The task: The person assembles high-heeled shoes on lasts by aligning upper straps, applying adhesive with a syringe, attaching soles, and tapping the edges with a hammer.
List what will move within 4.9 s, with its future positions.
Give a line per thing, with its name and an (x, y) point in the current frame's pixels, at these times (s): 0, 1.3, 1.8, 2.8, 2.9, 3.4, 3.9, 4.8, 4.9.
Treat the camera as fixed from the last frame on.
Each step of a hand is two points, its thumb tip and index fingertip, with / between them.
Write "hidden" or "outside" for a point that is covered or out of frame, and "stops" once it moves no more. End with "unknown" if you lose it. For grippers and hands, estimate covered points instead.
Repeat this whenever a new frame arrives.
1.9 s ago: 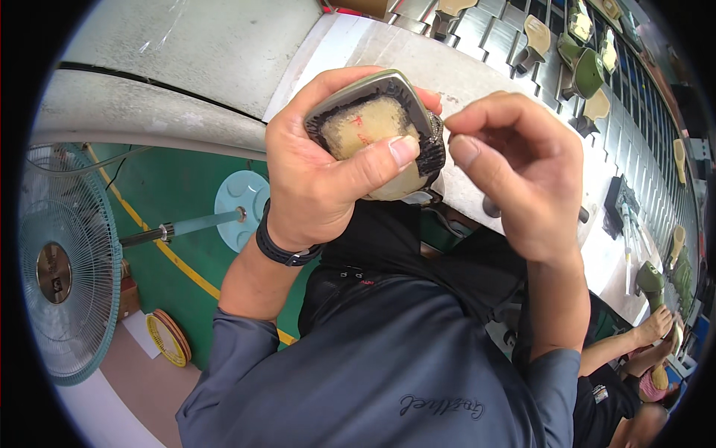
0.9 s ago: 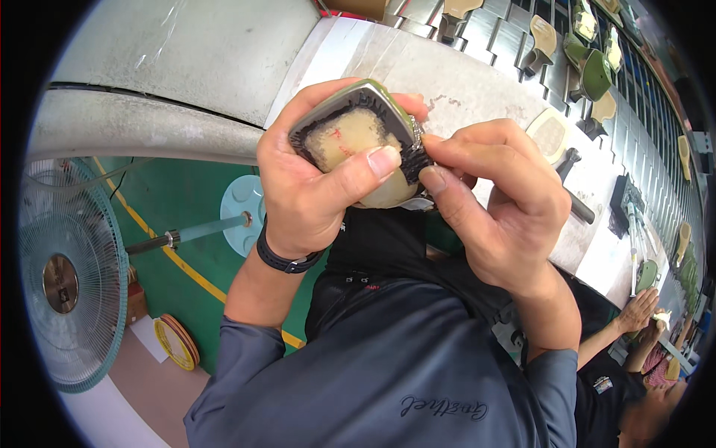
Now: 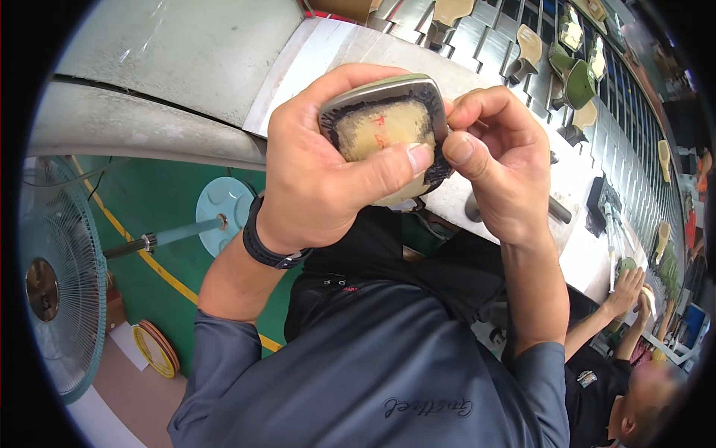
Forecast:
green shoe upper on a last: (384, 137) (398, 99) (383, 97) (452, 156) (456, 163) (458, 166) (452, 164) stops
clear syringe with green needle hub: hidden hidden hidden (590, 243) (570, 265) (527, 260) (520, 258) stops
left hand: (419, 147)/(412, 84) (420, 65)/(414, 37) (369, 34)/(397, 13) (447, 112)/(448, 55) (451, 127)/(450, 62) (457, 148)/(452, 75) (451, 144)/(447, 72) stops
right hand: (446, 141)/(455, 115) (450, 80)/(448, 73) (536, 225)/(545, 215) (568, 277)/(583, 243) (519, 337)/(548, 278) (470, 359)/(484, 301) (464, 353)/(476, 303) stops

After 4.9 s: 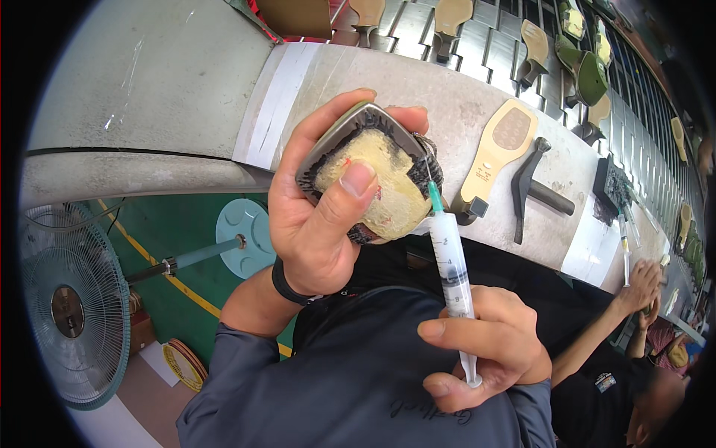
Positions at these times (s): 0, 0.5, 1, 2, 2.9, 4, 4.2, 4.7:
green shoe upper on a last: (374, 181) (380, 179) (391, 172) (403, 188) (419, 201) (417, 203) (423, 200) (431, 196)
clear syringe with green needle hub: (453, 273) (447, 278) (612, 236) (607, 214) (615, 216) stops
left hand: (359, 163)/(365, 82) (363, 160)/(366, 81) (332, 119)/(354, 69) (349, 161)/(368, 85) (413, 190)/(419, 102) (431, 206)/(440, 112) (437, 199)/(441, 106) unknown
right hand: (419, 371)/(421, 320) (419, 378)/(416, 330) (620, 244)/(614, 224) (613, 228)/(613, 218) (512, 235)/(532, 204) (484, 202)/(498, 197) (484, 201)/(498, 199) (493, 198)/(505, 189)

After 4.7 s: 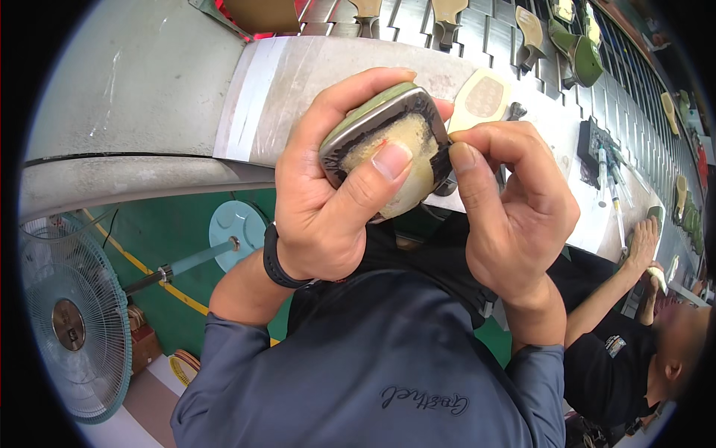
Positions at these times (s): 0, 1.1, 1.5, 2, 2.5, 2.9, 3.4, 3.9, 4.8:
green shoe upper on a last: (386, 155) (390, 129) (384, 126) (353, 129) (318, 123) (303, 121) (313, 115) (307, 118) (316, 104)
tan sole with high heel: (475, 112) (475, 112) (475, 112) (475, 112) (475, 112) (475, 112) (496, 146) (463, 187) (378, 187)
right hand: (454, 150)/(463, 138) (463, 160)/(451, 106) (453, 162)/(441, 101) (415, 166)/(405, 94) (414, 230)/(409, 217) (433, 183)/(448, 158) (460, 208)/(493, 189) (463, 220)/(469, 216) (362, 195)/(339, 202)

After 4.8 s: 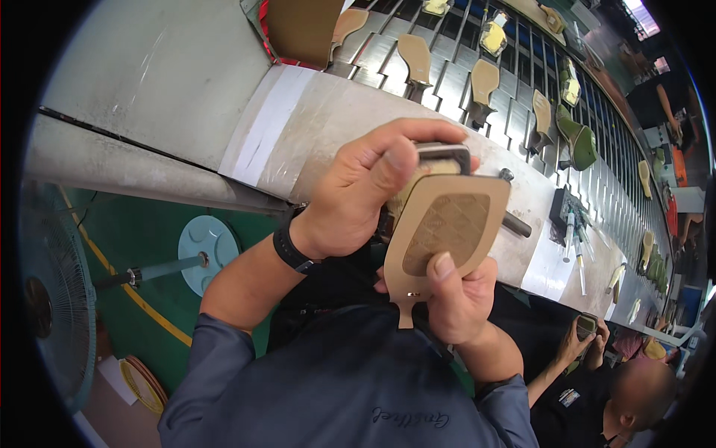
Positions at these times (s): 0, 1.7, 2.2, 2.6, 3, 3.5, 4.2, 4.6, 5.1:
green shoe upper on a last: (420, 174) (417, 189) (428, 189) (391, 182) (365, 203) (365, 202) (404, 200) (371, 212) (371, 194)
tan sole with high heel: (439, 244) (460, 203) (471, 195) (410, 228) (341, 240) (336, 233) (428, 170) (396, 214) (390, 203)
left hand: (399, 126)/(453, 126) (432, 95)/(478, 106) (447, 135)/(476, 98) (382, 182)/(410, 151) (334, 181)/(324, 160) (340, 171)/(337, 159) (336, 113)/(380, 124) (414, 124)/(420, 145) (368, 106)/(412, 144)
right hand: (426, 249)/(399, 251) (464, 190)/(431, 192) (475, 175)/(444, 181) (428, 237)/(412, 249) (346, 257)/(364, 267) (340, 255)/(366, 269) (493, 217)/(486, 204) (412, 189)/(423, 142) (406, 183)/(414, 161)

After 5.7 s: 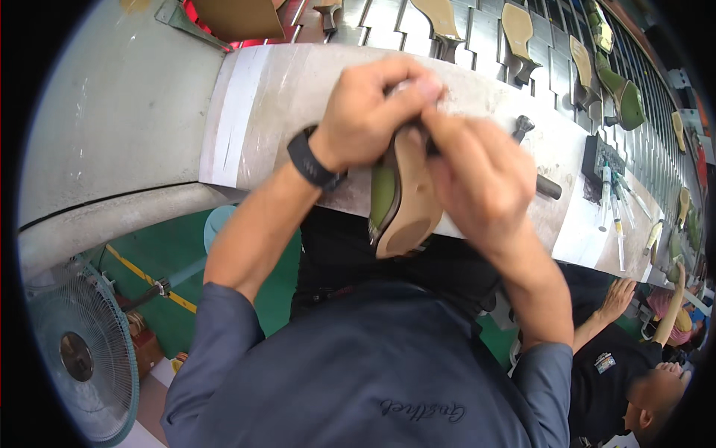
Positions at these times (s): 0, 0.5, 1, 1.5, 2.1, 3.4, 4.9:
green shoe upper on a last: (385, 188) (406, 168) (404, 170) (348, 127) (359, 142) (393, 127) (411, 120)
tan sole with high heel: (412, 193) (440, 169) (437, 171) (366, 138) (371, 161) (402, 149) (432, 122)
dark cobbler's hammer: (531, 174) (531, 174) (531, 174) (531, 174) (531, 174) (531, 174) (513, 129)
left hand: (413, 72)/(438, 94) (450, 57)/(451, 66) (448, 55)/(447, 64) (360, 168)/(321, 111) (375, 183)/(359, 136) (398, 158)/(395, 90) (414, 142)/(437, 73)
right hand: (430, 139)/(432, 114) (429, 104)/(432, 102) (419, 115)/(427, 96) (380, 140)/(380, 89) (385, 161)/(374, 117) (426, 141)/(412, 85) (496, 108)/(476, 98)

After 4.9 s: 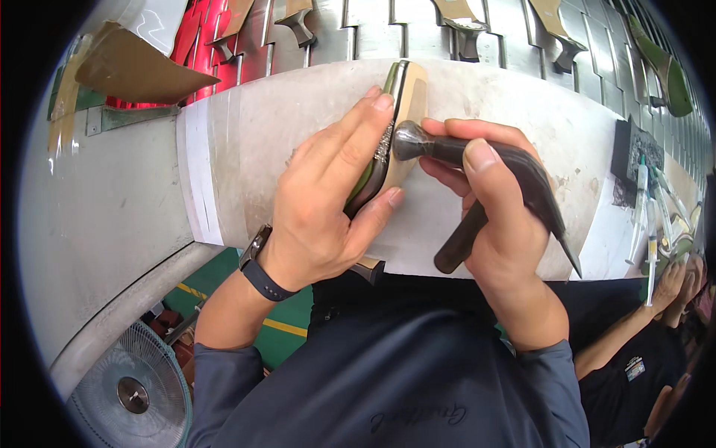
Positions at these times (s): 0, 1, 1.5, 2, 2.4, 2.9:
green shoe upper on a last: (369, 168) (390, 151) (379, 163) (350, 180) (354, 170) (353, 156)
tan sole with high heel: (397, 162) (404, 159) (396, 165) (366, 192) (364, 198) (357, 226)
dark cobbler's hammer: (503, 185) (525, 119) (515, 189) (424, 274) (418, 283) (498, 216)
left hand: (384, 185)/(388, 95) (386, 187)/(381, 86) (387, 185)/(371, 87) (360, 213)/(368, 116) (343, 157)/(349, 119) (368, 167)/(341, 85)
right hand: (481, 138)/(455, 116) (456, 92)/(445, 73) (435, 192)/(431, 150) (368, 254)/(370, 227) (366, 262)/(359, 239) (406, 204)/(412, 155)

